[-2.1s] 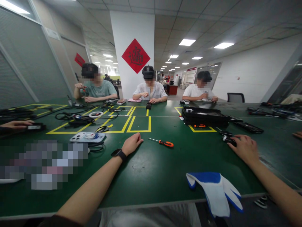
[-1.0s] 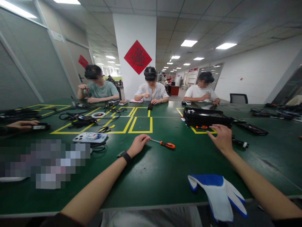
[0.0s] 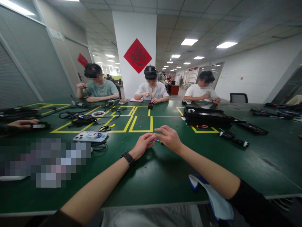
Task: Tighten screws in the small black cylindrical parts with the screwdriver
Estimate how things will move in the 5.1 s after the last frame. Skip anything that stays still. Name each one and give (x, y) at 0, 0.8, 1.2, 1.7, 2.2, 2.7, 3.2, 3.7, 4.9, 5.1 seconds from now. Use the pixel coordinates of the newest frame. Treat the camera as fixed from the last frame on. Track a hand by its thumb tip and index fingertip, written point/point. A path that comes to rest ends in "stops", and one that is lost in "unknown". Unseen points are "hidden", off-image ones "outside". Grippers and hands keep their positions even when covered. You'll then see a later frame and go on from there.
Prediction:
orange-handled screwdriver: (159, 141) (166, 143) stops
black cylindrical part with white band: (226, 136) (226, 136) (226, 136) (226, 136) (226, 136) (226, 136) (222, 134) (198, 130) hidden hidden
black cylindrical part with white band: (242, 143) (242, 143) (242, 143) (242, 143) (242, 143) (242, 143) (242, 143) (242, 143) (239, 140) (235, 141)
left hand: (155, 137)/(156, 136) (156, 145)/(158, 141) stops
right hand: (158, 138)/(154, 137) (231, 134)/(230, 133) (231, 135)/(230, 135) (230, 135)/(229, 135) (226, 136)/(228, 136) (227, 135)/(227, 135) (221, 135)/(225, 132) (196, 135)/(195, 127) (237, 141)/(242, 139) (234, 143)/(235, 140)

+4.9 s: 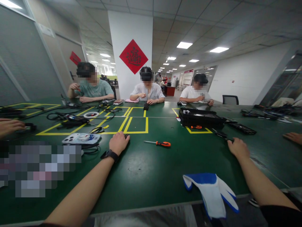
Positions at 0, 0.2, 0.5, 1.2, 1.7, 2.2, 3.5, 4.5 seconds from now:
orange-handled screwdriver: (161, 143) (161, 143) (161, 143) (161, 143) (161, 143) (161, 143) hidden (160, 136)
black cylindrical part with white band: (232, 141) (228, 141) (208, 141) (135, 138) (129, 136) stops
black cylindrical part: (220, 134) (220, 134) (220, 134) (220, 134) (220, 134) (219, 134) (148, 136) (142, 135)
left hand: (130, 136)/(124, 136) (130, 136)/(124, 137) (130, 136)/(125, 137) (130, 137)/(128, 133) (132, 134)/(131, 131) (141, 141)/(143, 136) (148, 137)/(151, 141) (142, 133)/(145, 134)
right hand: (230, 141)/(234, 140) (227, 143)/(228, 140) (208, 143)/(208, 137) (135, 142)/(137, 136) (150, 130)/(154, 128) (216, 135)/(219, 134) (151, 142)/(150, 133) (161, 138)/(159, 139)

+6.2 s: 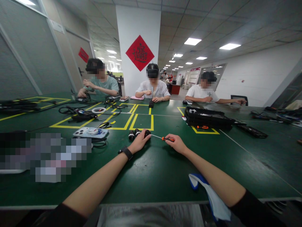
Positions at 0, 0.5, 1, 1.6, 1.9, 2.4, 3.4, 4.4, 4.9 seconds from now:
left hand: (151, 135)/(150, 133) (151, 135)/(150, 133) (150, 135)/(150, 131) (150, 133)/(149, 133) (150, 133)/(149, 133) (150, 134)/(149, 133) (150, 134)/(149, 133) (147, 130)/(149, 134) (147, 130)/(149, 134)

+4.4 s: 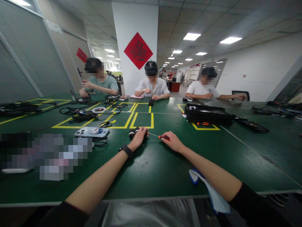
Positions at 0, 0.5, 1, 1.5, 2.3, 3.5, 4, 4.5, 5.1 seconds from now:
orange-handled screwdriver: (161, 137) (162, 137) (161, 138) (162, 139) (157, 136) (168, 139) stops
black cylindrical part: (145, 132) (146, 133) (145, 133) (146, 134) (145, 132) (147, 135) (205, 127) (236, 136) (239, 138)
left hand: (146, 128)/(149, 131) (146, 128)/(149, 131) (148, 129)/(150, 131) (147, 129)/(150, 131) (149, 134)/(150, 132) (147, 129)/(151, 126) (153, 139)/(152, 137) stops
right hand: (162, 139)/(162, 139) (163, 140)/(162, 139) (161, 142)/(160, 140) (163, 140)/(162, 140) (159, 143)/(159, 139) (146, 139)/(147, 134) (205, 129)/(207, 126) (231, 137)/(237, 134) (219, 126)/(219, 123)

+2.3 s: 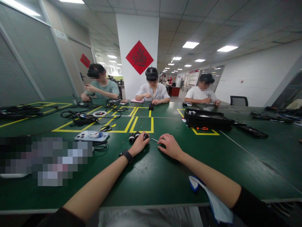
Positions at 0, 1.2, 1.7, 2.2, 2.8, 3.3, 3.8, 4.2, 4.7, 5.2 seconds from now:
orange-handled screwdriver: (158, 141) (168, 144) (168, 144) (168, 144) (168, 144) (161, 142) (164, 142) (168, 143) stops
black cylindrical part: (146, 137) (148, 140) (205, 132) (236, 142) (238, 144) (238, 144) (238, 144) (238, 144) (234, 143) (234, 142)
left hand: (150, 139)/(150, 136) (147, 134)/(151, 130) (153, 144)/(152, 142) (153, 144)/(153, 144) (154, 143)/(153, 142) (155, 142)/(153, 143) (161, 141)/(160, 139) (161, 142)/(162, 143) (162, 143)/(163, 147) (162, 144)/(163, 148)
right hand: (159, 148)/(159, 144) (146, 144)/(147, 138) (204, 134)/(207, 131) (230, 142)/(237, 139) (218, 131)/(218, 129) (162, 144)/(159, 140) (163, 142)/(162, 142) (176, 137)/(175, 137) (237, 141)/(237, 139) (235, 141)/(234, 140)

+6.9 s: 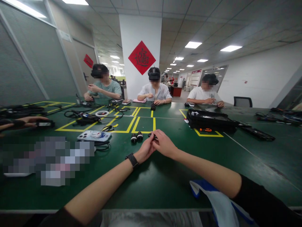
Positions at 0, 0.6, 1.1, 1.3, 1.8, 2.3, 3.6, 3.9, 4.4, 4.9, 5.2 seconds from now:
orange-handled screwdriver: (169, 142) (169, 138) (166, 144) (166, 145) (164, 144) stops
black cylindrical part: (152, 136) (150, 141) (151, 141) (151, 142) (149, 140) (148, 141) (149, 138) stops
left hand: (155, 135)/(160, 138) (150, 137)/(153, 135) (149, 133)/(154, 135) (149, 133)/(154, 135) (151, 135)/(152, 137) stops
right hand: (154, 142)/(149, 135) (171, 142)/(171, 142) (167, 146)/(167, 146) (167, 147)/(167, 146) (167, 147)/(165, 147) (167, 144)/(164, 145) (165, 144)/(164, 145) (165, 148)/(166, 145) stops

